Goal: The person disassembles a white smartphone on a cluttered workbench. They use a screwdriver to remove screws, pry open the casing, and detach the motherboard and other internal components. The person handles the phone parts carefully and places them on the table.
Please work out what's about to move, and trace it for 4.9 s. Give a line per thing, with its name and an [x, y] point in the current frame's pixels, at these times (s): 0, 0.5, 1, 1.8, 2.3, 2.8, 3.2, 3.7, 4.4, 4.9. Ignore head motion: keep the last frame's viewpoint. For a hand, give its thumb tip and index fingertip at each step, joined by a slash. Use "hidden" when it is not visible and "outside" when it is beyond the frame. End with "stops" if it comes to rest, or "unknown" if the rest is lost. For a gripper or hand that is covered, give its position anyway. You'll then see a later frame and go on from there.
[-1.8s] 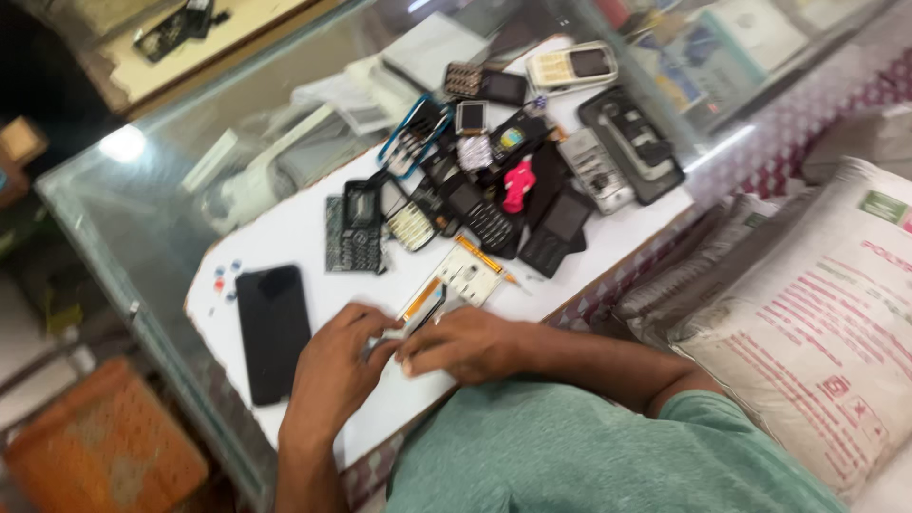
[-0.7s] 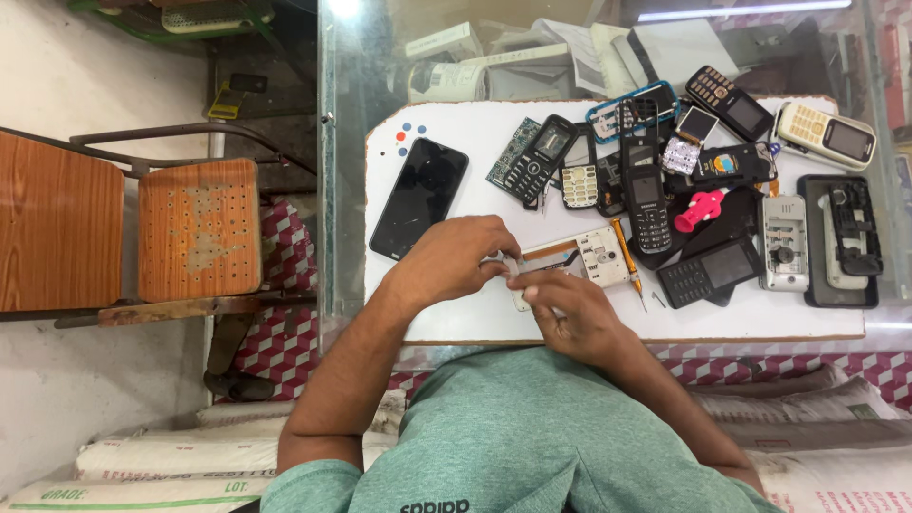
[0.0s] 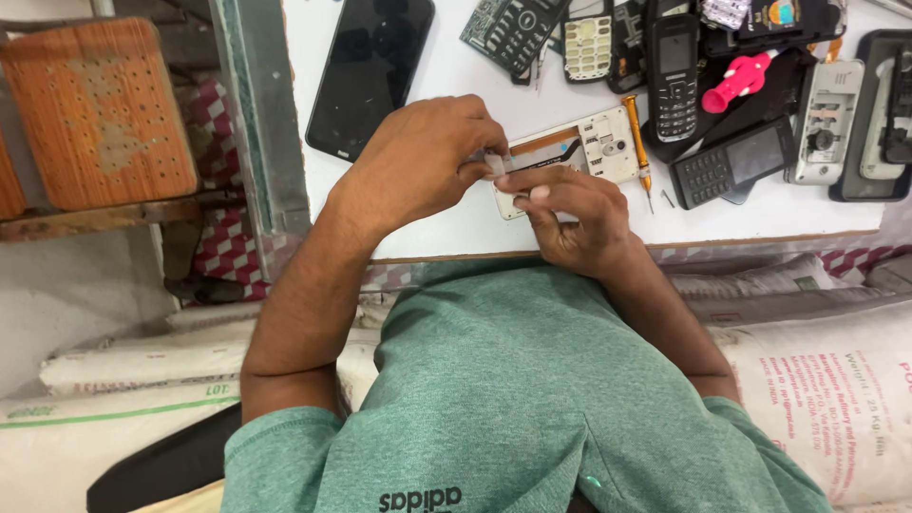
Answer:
white smartphone with open back: [566, 160] [555, 159] [556, 157] [569, 147] [569, 147] [569, 147] [569, 147] [556, 151] [544, 152] [555, 152]
bronze precision screwdriver: [533, 190] [536, 186] [587, 183] [735, 181] [682, 175] [672, 163] [639, 154] [530, 141] [514, 140] [505, 164]
left hand: [495, 171]/[497, 151] [496, 189]/[503, 151] [532, 189]/[522, 176] [496, 123]/[507, 116] [549, 101]/[566, 69] [534, 48]/[564, 14] [517, 185]/[499, 119] [510, 209]/[491, 153] [488, 188]/[476, 145] [504, 176]/[493, 153]
right hand: [508, 196]/[538, 178] [514, 200]/[549, 174] [563, 190]/[635, 183] [717, 179]/[846, 190] [654, 174]/[747, 174] [646, 163]/[731, 151] [614, 160]/[691, 149] [518, 156]/[559, 133] [508, 154]/[542, 126] [488, 167]/[523, 160]

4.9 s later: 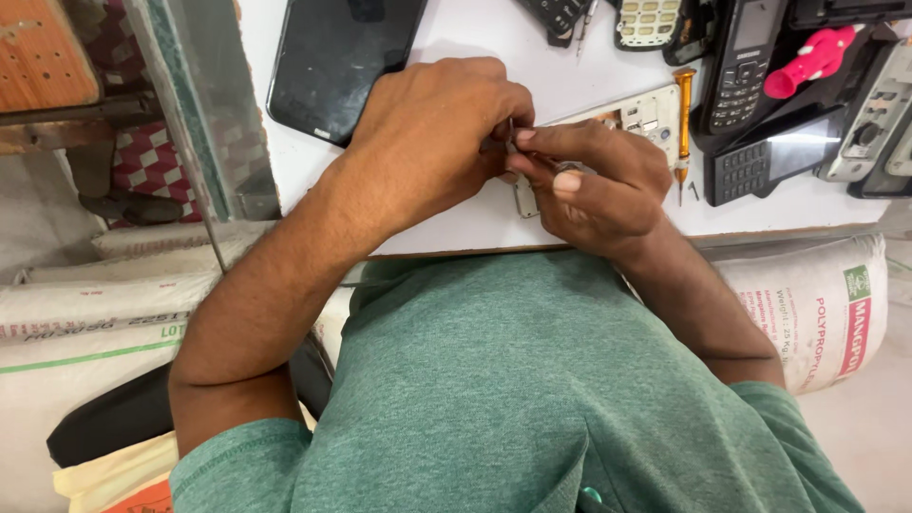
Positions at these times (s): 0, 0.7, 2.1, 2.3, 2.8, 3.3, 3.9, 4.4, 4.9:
white smartphone with open back: [598, 145] [615, 147] [626, 130] stops
bronze precision screwdriver: [539, 161] [545, 146] [539, 171] [541, 178] [537, 170] [552, 138] [554, 125] [559, 120] [554, 114]
left hand: [521, 158]/[511, 129] [522, 160]/[532, 112] [526, 175]/[605, 87] [527, 177]/[589, 80] [522, 181]/[529, 154] [539, 149]/[561, 127] [542, 136]/[571, 101] [553, 134]/[575, 74] [548, 118]/[573, 86]
right hand: [511, 156]/[569, 166] [515, 164]/[564, 160] [499, 205]/[552, 195] [502, 194]/[556, 196] [505, 195]/[548, 173] [512, 171]/[570, 150] [519, 158]/[571, 135] [529, 159]/[580, 132] [534, 166]/[579, 133]

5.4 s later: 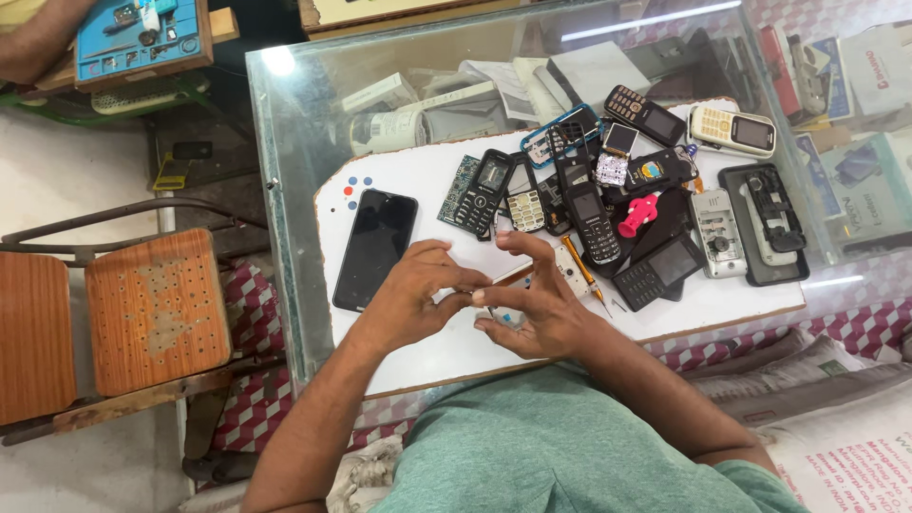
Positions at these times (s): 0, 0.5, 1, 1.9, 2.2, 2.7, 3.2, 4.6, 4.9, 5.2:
left hand: [475, 302]/[483, 286] [476, 303]/[493, 274] [484, 298]/[482, 261] [475, 304]/[493, 263] [477, 293]/[469, 269] [470, 292]/[474, 270] [470, 301]/[468, 268] [478, 290]/[463, 272] [481, 293]/[453, 267] [483, 289]/[451, 275]
right hand: [479, 328]/[480, 298] [481, 323]/[484, 293] [486, 320]/[483, 292] [498, 311]/[480, 294] [502, 305]/[481, 291] [510, 292]/[471, 290] [511, 291]/[473, 285] [516, 288]/[472, 283] [514, 286]/[470, 281] [496, 284]/[471, 277]

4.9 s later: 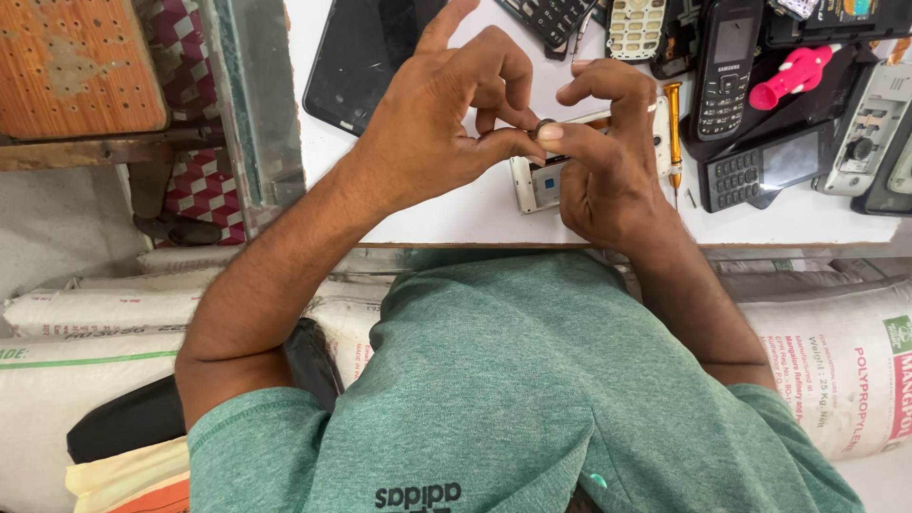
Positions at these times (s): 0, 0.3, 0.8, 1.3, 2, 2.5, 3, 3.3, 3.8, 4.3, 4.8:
bronze precision screwdriver: [543, 128] [547, 126] [547, 133] [547, 135] [540, 146] [548, 138] [544, 146] [549, 139] [541, 151] [552, 143] [555, 139]
left hand: [548, 153]/[519, 102] [551, 147]/[512, 115] [532, 156]/[562, 115] [547, 150]/[542, 127] [530, 157]/[573, 112] [547, 158]/[528, 108] [538, 156]/[569, 93] [544, 161]/[535, 114] [529, 163]/[539, 134] [547, 160]/[528, 130] [540, 159]/[573, 120]
right hand: [583, 146]/[544, 133] [568, 141]/[554, 130] [577, 125]/[551, 134] [572, 129]/[557, 131] [561, 133]/[537, 144] [554, 131]/[543, 137] [553, 135]/[537, 142] [551, 136]/[539, 137] [550, 145]/[534, 154] [569, 142]/[542, 141] [577, 144]/[548, 133]

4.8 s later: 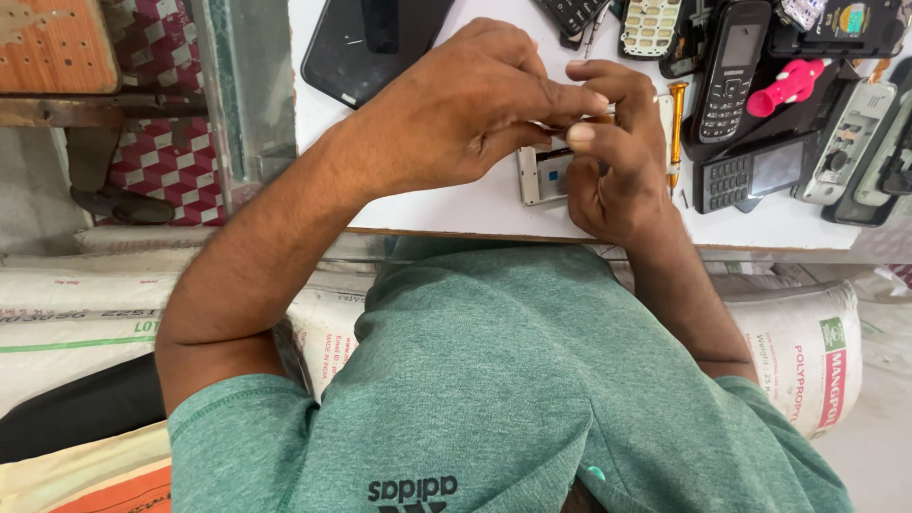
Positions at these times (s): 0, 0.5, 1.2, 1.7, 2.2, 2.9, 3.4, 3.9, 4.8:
bronze precision screwdriver: [573, 130] [575, 131] [584, 112] [648, 112] [586, 124] [574, 126] [568, 135] [577, 128] [566, 125]
left hand: [553, 149]/[594, 111] [559, 144]/[541, 117] [527, 184]/[538, 82] [525, 211]/[517, 112] [532, 200]/[521, 108] [546, 153]/[533, 83] [539, 157]/[543, 55] [538, 161]/[542, 51] [539, 159]/[546, 43]
right hand: [589, 137]/[574, 122] [591, 130]/[576, 125] [548, 131]/[605, 104] [610, 121]/[699, 113] [561, 131]/[640, 120] [539, 135]/[591, 136] [546, 133]/[593, 121] [544, 136]/[609, 128] [538, 147]/[603, 107]

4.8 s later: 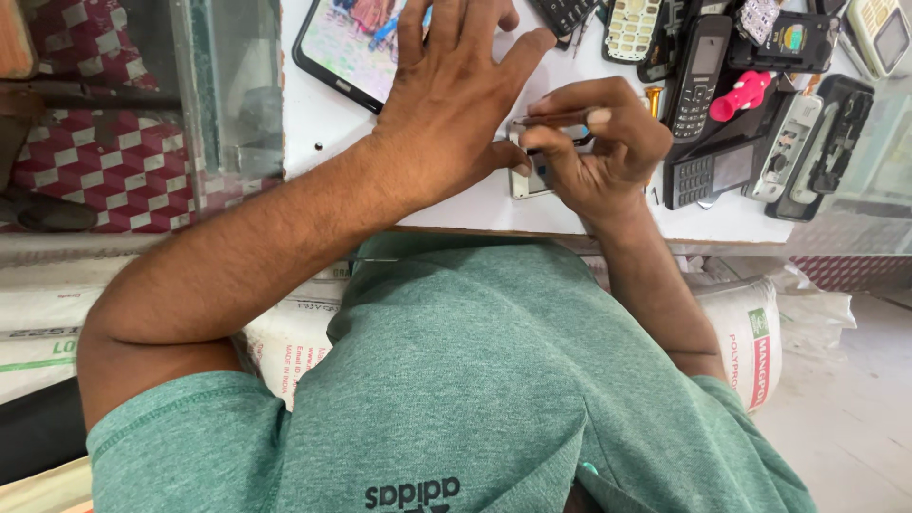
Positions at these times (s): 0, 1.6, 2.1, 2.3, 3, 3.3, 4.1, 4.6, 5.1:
white smartphone with open back: [579, 145] [578, 145] [578, 145] [578, 145] [578, 145] [586, 127] [568, 130] [572, 114] [562, 83]
bronze precision screwdriver: [559, 118] [600, 110] [734, 160] hidden hidden hidden [742, 184] [646, 141] [634, 135]
left hand: [520, 156]/[534, 42] [481, 143]/[509, 13] [475, 175]/[516, 75] [473, 178]/[519, 81] [492, 208]/[544, 95] [521, 224]/[573, 79] [510, 187]/[570, 83] [523, 144]/[546, 62] [537, 62]/[512, 24]
right hand: [529, 140]/[596, 102] [559, 118]/[638, 105] [693, 177]/[791, 171] [725, 270]/[803, 261] [747, 407]/[779, 414] [749, 415]/[763, 421] [741, 198]/[730, 172] [635, 136]/[649, 116] [610, 145]/[645, 103]

